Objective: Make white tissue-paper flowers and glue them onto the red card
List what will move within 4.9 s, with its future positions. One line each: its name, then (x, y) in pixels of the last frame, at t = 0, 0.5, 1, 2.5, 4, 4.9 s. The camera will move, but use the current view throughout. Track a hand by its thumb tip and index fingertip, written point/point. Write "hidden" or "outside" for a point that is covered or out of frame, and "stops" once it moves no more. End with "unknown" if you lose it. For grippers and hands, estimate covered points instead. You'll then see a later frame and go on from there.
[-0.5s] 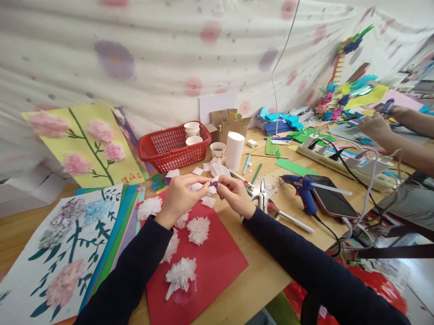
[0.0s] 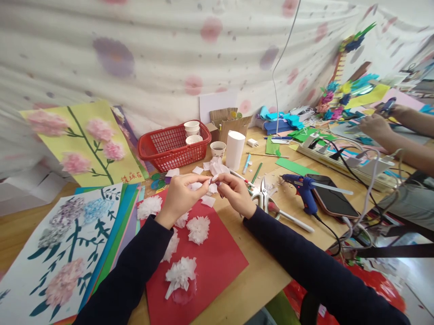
left hand: (207, 181)/(212, 181) (206, 180)/(209, 179) (207, 182)/(211, 181) (208, 179)/(209, 179) (203, 173)/(203, 182) (216, 183)/(217, 174)
right hand: (215, 182)/(214, 185) (214, 180)/(214, 187) (212, 181)/(211, 188) (213, 180)/(213, 180) (220, 170)/(223, 180) (217, 173)/(221, 182)

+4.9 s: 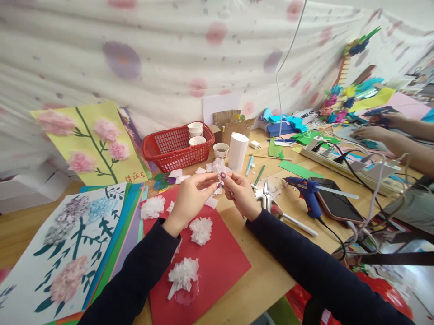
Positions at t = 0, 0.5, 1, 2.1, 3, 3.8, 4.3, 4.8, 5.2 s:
small stack of white tissue-paper squares: (221, 180) (217, 180) (217, 183) (219, 177) (212, 187) (213, 186) (212, 183) stops
left hand: (219, 184)/(221, 175) (216, 180)/(211, 182) (220, 186)/(211, 188) (198, 176)/(197, 172) (215, 192)/(213, 183) (214, 190)/(212, 177) (212, 187)/(208, 186) (211, 183)/(208, 186) (208, 182)/(205, 184)
right hand: (221, 174)/(224, 184) (220, 179)/(218, 183) (218, 182)/(217, 185) (226, 177)/(224, 179) (209, 189)/(211, 192) (212, 185)/(214, 191) (215, 181)/(214, 187) stops

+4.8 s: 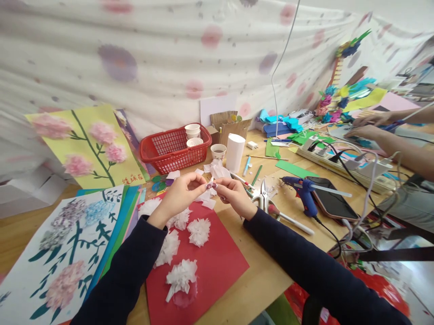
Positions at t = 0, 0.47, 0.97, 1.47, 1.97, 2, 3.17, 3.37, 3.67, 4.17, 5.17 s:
left hand: (208, 184)/(206, 187) (206, 183)/(202, 185) (191, 179)/(188, 180) (189, 181)/(187, 178) (211, 190)/(213, 190) (209, 189)/(212, 189) (211, 186)/(207, 188) (212, 190)/(204, 193) (210, 189)/(199, 193) (219, 196)/(205, 203) (209, 197)/(208, 202)

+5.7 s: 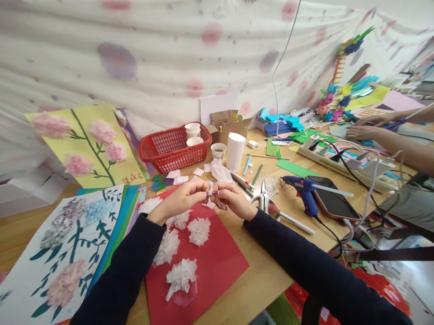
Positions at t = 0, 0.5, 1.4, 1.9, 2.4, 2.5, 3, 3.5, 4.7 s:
small stack of white tissue-paper squares: (210, 190) (206, 187) (214, 178) (211, 181) (213, 183) (211, 183) (217, 177) (212, 184) (212, 183)
left hand: (209, 195)/(207, 198) (196, 184)/(195, 187) (198, 178)/(198, 174) (208, 177)/(208, 179) (211, 183)/(211, 183) (208, 182)/(208, 182) (193, 178)/(194, 180) (209, 187)/(215, 179) (211, 178)/(210, 179)
right hand: (216, 196)/(214, 199) (221, 191)/(221, 192) (222, 183)/(222, 186) (219, 184)/(218, 188) (215, 186)/(216, 191) (218, 186)/(217, 189) (221, 182)/(222, 186) (213, 183)/(215, 189) (215, 184)/(216, 189)

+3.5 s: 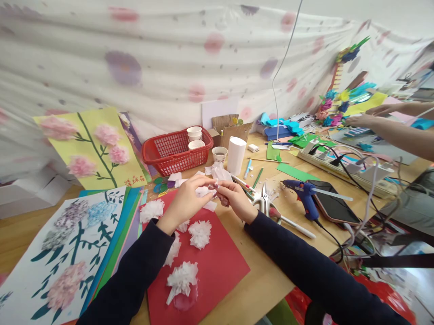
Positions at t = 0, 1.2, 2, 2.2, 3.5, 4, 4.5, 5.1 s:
blue hot glue gun: (304, 192) (304, 192) (304, 192) (304, 192) (304, 192) (314, 190) (297, 239) (211, 300)
left hand: (211, 190)/(216, 182) (213, 181)/(212, 183) (195, 177)/(192, 179) (192, 182)/(189, 184) (190, 288)/(191, 254) (186, 271)/(193, 270) (190, 278)/(193, 273) (185, 274)/(187, 274)
right hand: (215, 186)/(216, 192) (217, 187)/(217, 192) (222, 189)/(220, 192) (221, 190)/(219, 195) (323, 206)/(339, 203) (304, 186)/(303, 197) (273, 250)/(283, 268) outside/(213, 318)

